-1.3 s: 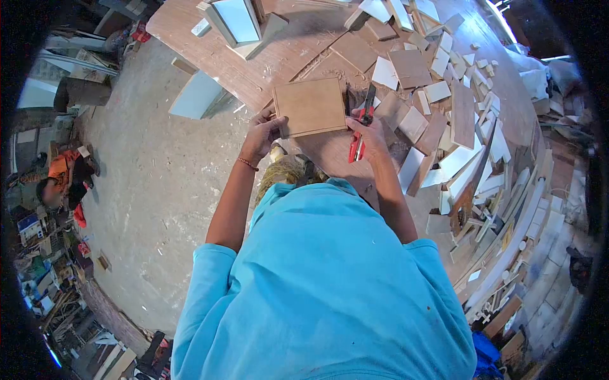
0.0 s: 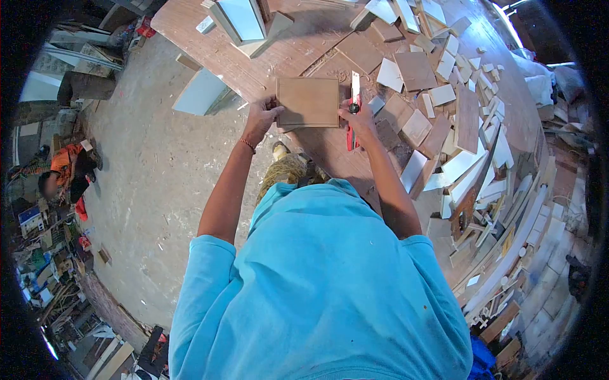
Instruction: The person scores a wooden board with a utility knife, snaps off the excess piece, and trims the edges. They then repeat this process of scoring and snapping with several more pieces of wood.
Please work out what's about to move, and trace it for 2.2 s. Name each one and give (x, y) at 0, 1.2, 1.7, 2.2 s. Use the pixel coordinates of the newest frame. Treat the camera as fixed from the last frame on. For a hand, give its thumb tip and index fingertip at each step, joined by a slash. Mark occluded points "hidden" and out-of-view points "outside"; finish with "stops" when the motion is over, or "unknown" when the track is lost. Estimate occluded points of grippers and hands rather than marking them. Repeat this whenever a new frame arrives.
red utility knife: (353, 112) (351, 109) (351, 100) (345, 96)
left hand: (282, 108)/(284, 102) (278, 113)/(277, 107) (276, 105)/(276, 99) (285, 100)/(285, 88)
right hand: (339, 112)/(346, 104) (336, 108)/(343, 102) (335, 100)/(342, 93) (332, 101)/(336, 93)

